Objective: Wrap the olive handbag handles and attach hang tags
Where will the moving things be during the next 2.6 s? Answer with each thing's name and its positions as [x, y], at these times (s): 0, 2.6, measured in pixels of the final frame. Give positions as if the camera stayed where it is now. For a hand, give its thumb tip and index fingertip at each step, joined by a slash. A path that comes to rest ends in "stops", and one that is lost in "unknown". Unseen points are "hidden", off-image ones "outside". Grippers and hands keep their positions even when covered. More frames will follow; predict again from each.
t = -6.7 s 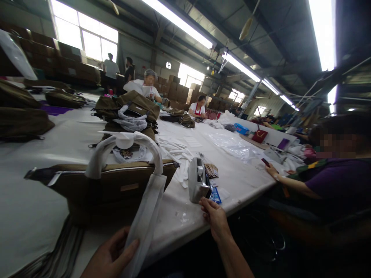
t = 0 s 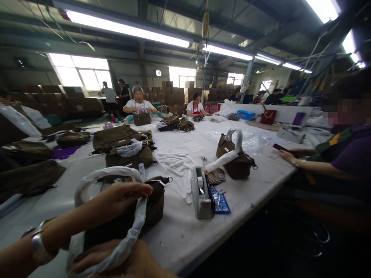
olive handbag with wrapped handles: [119, 216] [107, 251]
left hand: [142, 194]/[151, 191] outside
right hand: outside/[65, 270] [134, 222]/[128, 218]

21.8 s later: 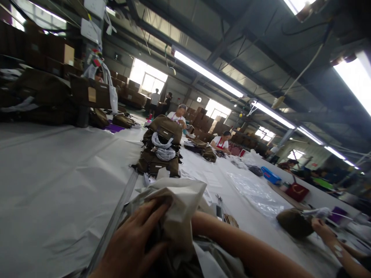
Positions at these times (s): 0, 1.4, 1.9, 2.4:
olive handbag with wrapped handles: [168, 251] [126, 231] [135, 253] hidden
left hand: [156, 234]/[164, 204] [153, 244]/[156, 255] [184, 218]/[175, 223] [155, 190]/[161, 189]

